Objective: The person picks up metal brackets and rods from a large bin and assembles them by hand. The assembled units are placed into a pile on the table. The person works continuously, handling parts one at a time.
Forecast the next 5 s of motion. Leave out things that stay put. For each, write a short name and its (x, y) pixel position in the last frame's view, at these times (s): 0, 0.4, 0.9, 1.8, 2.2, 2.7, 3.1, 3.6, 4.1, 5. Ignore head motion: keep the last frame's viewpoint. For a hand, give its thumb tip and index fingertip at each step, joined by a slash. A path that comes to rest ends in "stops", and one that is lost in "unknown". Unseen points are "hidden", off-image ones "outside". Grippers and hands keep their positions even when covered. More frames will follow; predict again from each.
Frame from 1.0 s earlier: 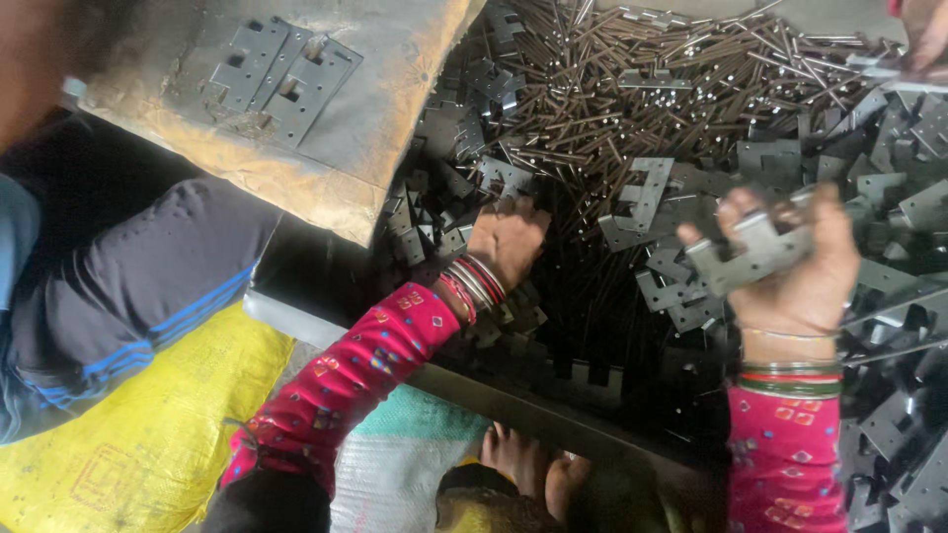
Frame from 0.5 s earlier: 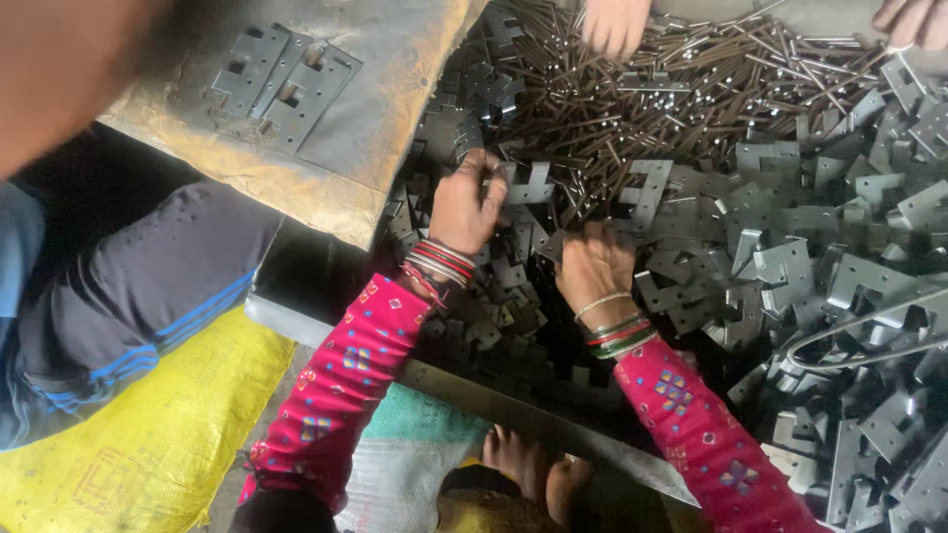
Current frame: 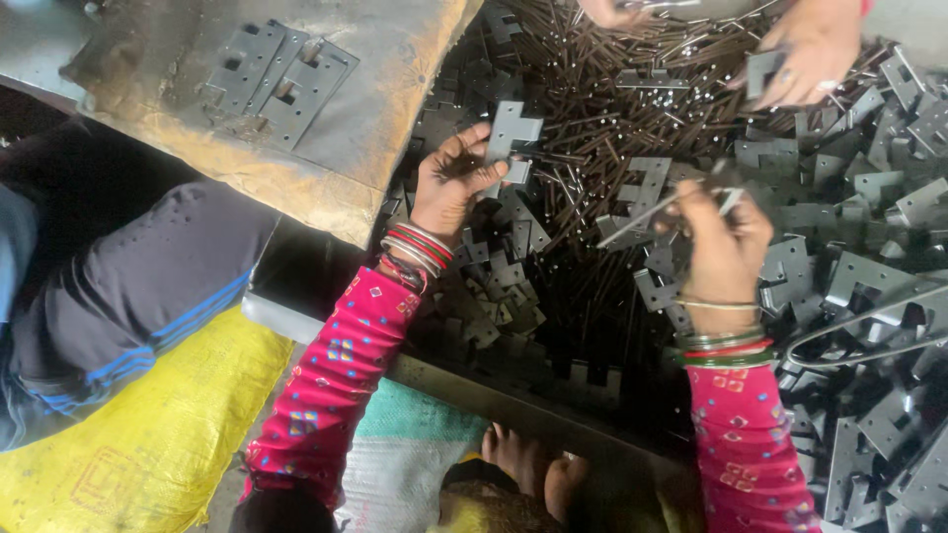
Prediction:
notched steel hinge bracket: (714, 200) (571, 242) (554, 226) (303, 72) (305, 97) (305, 97) (305, 97) (305, 97) (305, 97) hidden
notched steel hinge bracket: (510, 139) (564, 251) (536, 230) (262, 74) (272, 74) (272, 74) (272, 74) (272, 74) (272, 74) hidden
notched steel hinge bracket: (643, 192) (643, 192) (623, 223) (631, 223) (709, 225) (557, 243) (621, 213) (621, 242) (522, 141) (309, 104)
notched steel hinge bracket: hidden (497, 181) (497, 181) (497, 181) (494, 179) (502, 193) (503, 169) (533, 187) (502, 164) (278, 79)
notched steel hinge bracket: hidden hidden hidden hidden hidden (677, 181) (677, 181) (677, 181) (672, 183) (692, 213)
left hand: (497, 166)/(493, 130) (571, 269)/(564, 211) (520, 254)/(533, 220) (329, 133)/(320, 120) (531, 236)/(556, 215) (520, 235)/(537, 232) (482, 140)/(499, 159) (531, 198)/(533, 171) (479, 186)/(486, 147) (518, 194)/(532, 172)
right hand: (682, 190)/(674, 196) (587, 210)/(568, 213) (636, 179)/(661, 176) (674, 213)/(658, 205) (716, 212)/(690, 205) (576, 250)/(567, 232) (590, 219)/(608, 211) (610, 216)/(586, 213) (628, 220)/(652, 203) (736, 178)/(708, 166)

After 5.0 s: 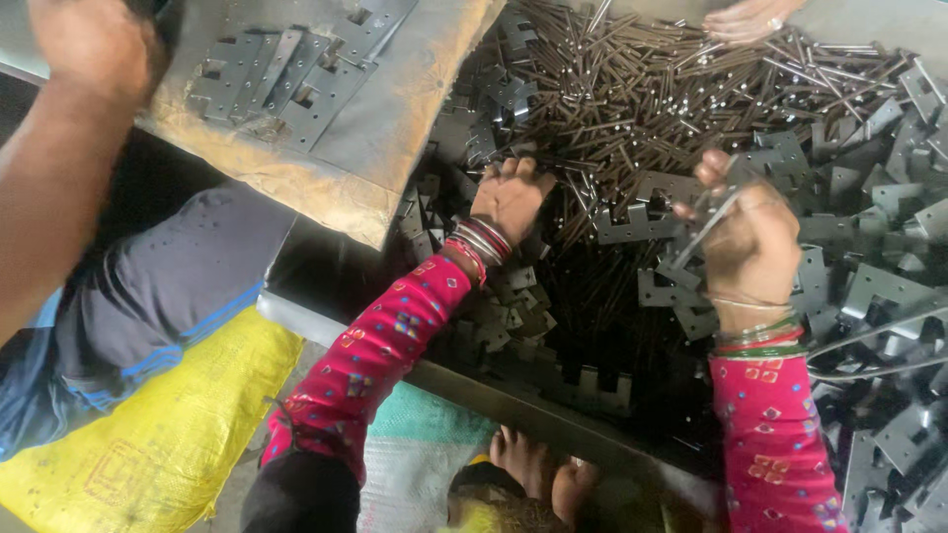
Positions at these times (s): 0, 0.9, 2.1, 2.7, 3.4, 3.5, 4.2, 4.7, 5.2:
notched steel hinge bracket: (711, 222) (696, 199) (376, 11) hidden hidden hidden hidden hidden hidden
notched steel hinge bracket: (511, 160) (525, 168) (348, 1) hidden hidden hidden hidden hidden hidden
notched steel hinge bracket: hidden hidden (625, 220) (784, 150) (620, 249) (667, 214) (526, 186) (317, 104) (319, 108)
notched steel hinge bracket: hidden hidden hidden hidden (535, 232) (505, 189) (515, 198) (292, 89) (287, 87)
notched steel hinge bracket: hidden hidden hidden hidden (695, 196) (695, 196) (695, 196) (697, 194) (786, 224)
left hand: (533, 198)/(547, 176) (523, 154)/(518, 151) outside (526, 266)/(532, 252) (522, 185)/(539, 178) (486, 168)/(507, 176) (491, 228)/(509, 173) (401, 123)/(349, 55) (527, 280)/(533, 278)
right hand: (758, 189)/(729, 176) (658, 212)/(663, 210) (618, 241)/(624, 215) (788, 198)/(798, 172) (591, 265)/(602, 258) (631, 241)/(632, 237) (604, 223)/(626, 202) (636, 214)/(646, 189) (880, 163)/(784, 154)

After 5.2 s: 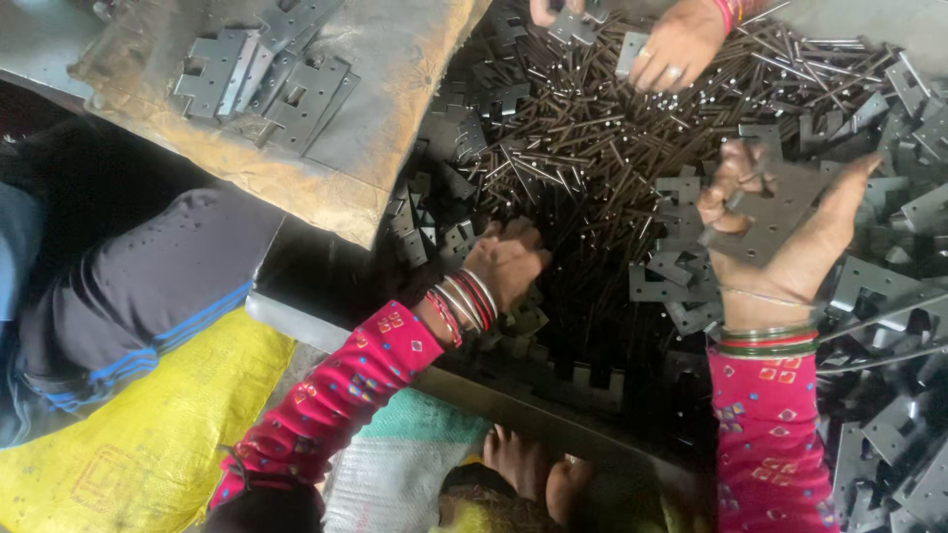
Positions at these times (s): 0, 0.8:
notched steel hinge bracket: (770, 212) (575, 228)
left hand: (520, 275)/(525, 273) (554, 295)/(560, 289)
right hand: (861, 151)/(769, 144) (587, 257)/(589, 226)

